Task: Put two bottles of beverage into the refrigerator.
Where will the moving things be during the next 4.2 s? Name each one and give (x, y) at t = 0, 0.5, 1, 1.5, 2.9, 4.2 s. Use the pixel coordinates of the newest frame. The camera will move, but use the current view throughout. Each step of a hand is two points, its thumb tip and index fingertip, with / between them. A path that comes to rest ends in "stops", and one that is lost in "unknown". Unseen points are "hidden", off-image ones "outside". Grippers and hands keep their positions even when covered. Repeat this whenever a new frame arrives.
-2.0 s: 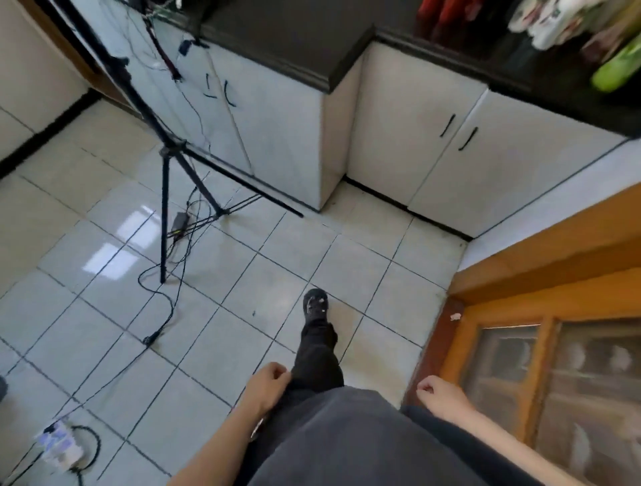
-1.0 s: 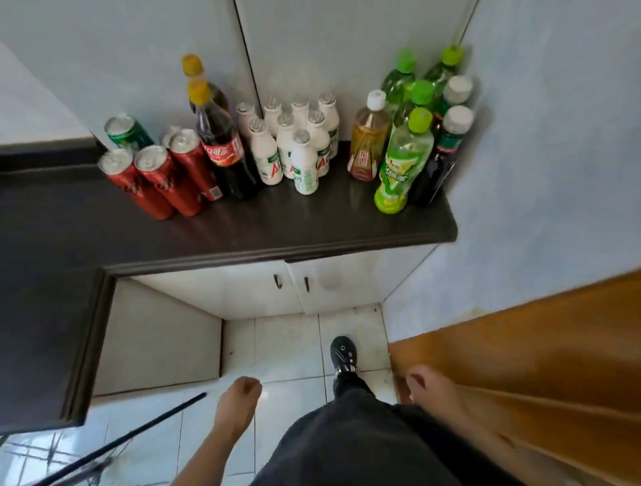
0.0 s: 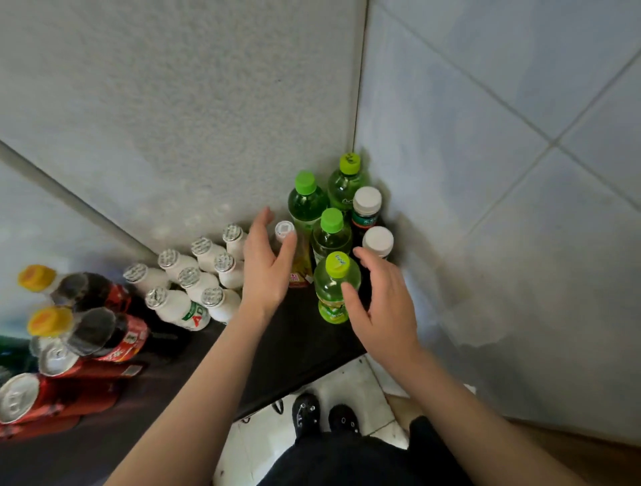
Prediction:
amber energy drink bottle with white cap: (295, 259) (296, 259) (287, 314) outside hidden hidden
green iced tea bottle with lime cap: (335, 288) (338, 294) (349, 304) (290, 382) hidden hidden
left hand: (290, 232)/(268, 209) (293, 237)/(287, 227) (270, 292)/(263, 277) outside unknown
right hand: (344, 280)/(354, 250) (330, 285)/(341, 258) (352, 296)/(354, 274) (274, 376)/(267, 361) unknown

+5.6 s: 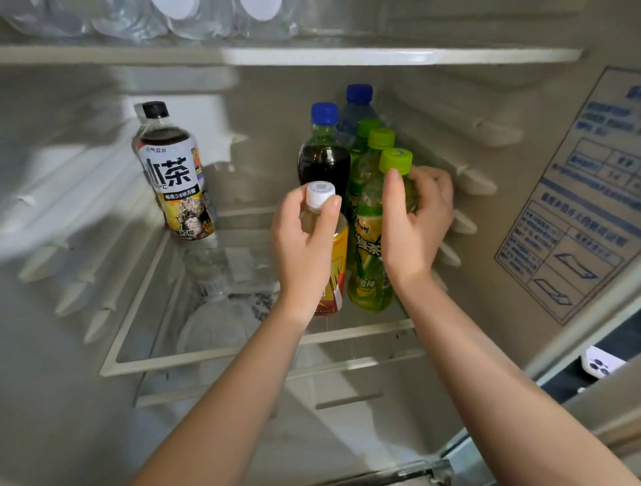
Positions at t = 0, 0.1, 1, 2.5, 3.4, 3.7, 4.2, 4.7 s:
amber energy drink bottle with white cap: (330, 256) (331, 255) (330, 309) hidden hidden hidden hidden hidden
green iced tea bottle with lime cap: (375, 235) (374, 234) (373, 288) hidden hidden hidden hidden hidden
left hand: (333, 197)/(326, 185) (335, 196)/(326, 185) outside unknown
right hand: (394, 172)/(386, 170) (394, 176)/(388, 169) outside unknown

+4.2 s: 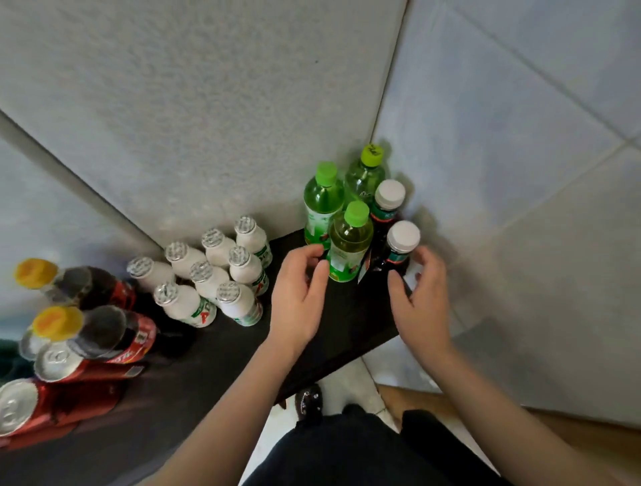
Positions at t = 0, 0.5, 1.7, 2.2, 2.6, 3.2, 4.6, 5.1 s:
green tea bottle with green cap and white label: (350, 243) (350, 247) outside outside outside hidden hidden hidden
dark tea bottle with white cap: (393, 256) (390, 263) (327, 388) outside outside hidden hidden hidden
left hand: (324, 262)/(326, 248) (365, 224)/(355, 209) outside outside unknown
right hand: (393, 270)/(412, 244) (393, 251)/(405, 232) (310, 394)/(309, 370) outside outside unknown

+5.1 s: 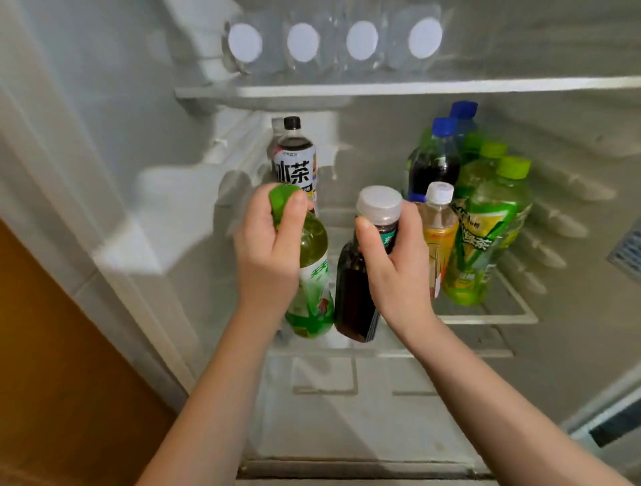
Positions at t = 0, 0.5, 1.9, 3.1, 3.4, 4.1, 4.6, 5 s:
green tea bottle with green cap and white label: (307, 266) (310, 242) (291, 196) hidden hidden hidden hidden hidden
dark tea bottle with white cap: (363, 271) (352, 247) (329, 202) hidden hidden hidden hidden hidden
left hand: (295, 194)/(307, 203) (305, 178)/(304, 175) (301, 237)/(275, 208) outside outside unknown
right hand: (360, 219)/(371, 211) (348, 199)/(356, 186) (330, 242)/(345, 202) outside unknown

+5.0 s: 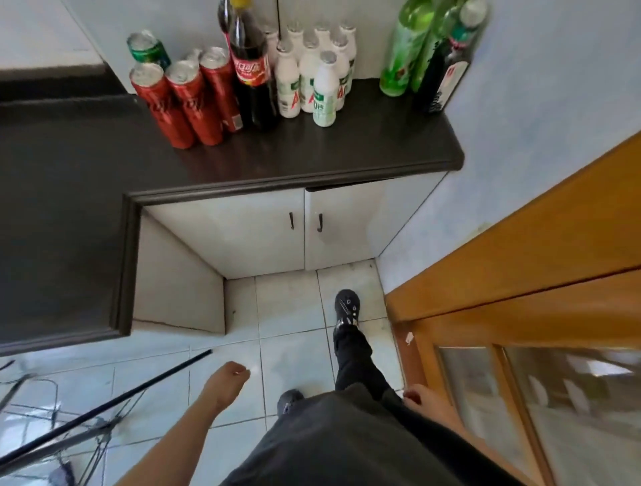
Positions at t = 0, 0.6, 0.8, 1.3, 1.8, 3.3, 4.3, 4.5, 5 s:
green tea bottle with green cap and white label: (407, 48) (407, 48) (407, 48) (407, 48) (407, 48) (306, 166) outside outside outside
dark tea bottle with white cap: (449, 65) (449, 65) (449, 65) (449, 65) (448, 95) (350, 117) outside outside outside
left hand: (245, 373)/(244, 380) (312, 129)/(315, 121) (315, 67)/(318, 60) (375, 10)/outside outside (266, 97)/(260, 83) outside outside unknown
right hand: (399, 396)/(399, 397) (414, 125)/(409, 116) (424, 76)/(427, 61) (448, 33)/(480, 7) (449, 57)/(469, 46) (354, 41)/(352, 32) outside outside unknown

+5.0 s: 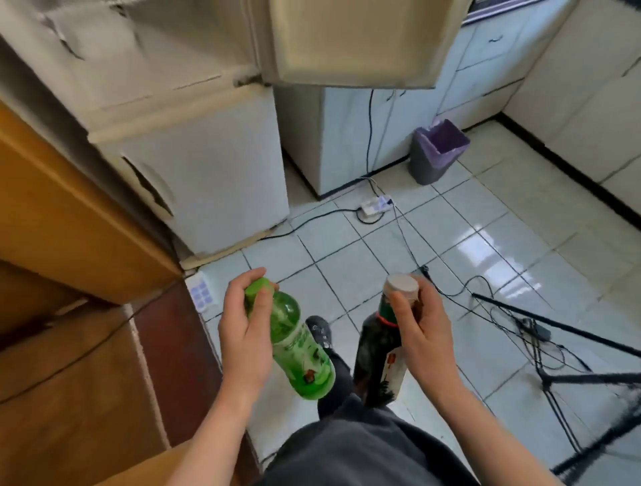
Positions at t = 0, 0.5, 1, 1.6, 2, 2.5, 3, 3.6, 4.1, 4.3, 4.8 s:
green tea bottle with green cap and white label: (293, 343) (179, 127) outside outside outside outside outside outside outside hidden hidden
dark tea bottle with white cap: (384, 346) (257, 114) outside outside outside outside outside outside outside hidden hidden
left hand: (264, 286)/(269, 271) (140, 105)/(138, 84) outside outside outside outside outside outside outside (186, 70)/(191, 69) (224, 204)/(222, 205)
right hand: (391, 292)/(394, 282) (251, 98)/(251, 84) outside outside outside outside outside outside (170, 11)/outside (249, 110)/(255, 105) (247, 283)/(253, 290)

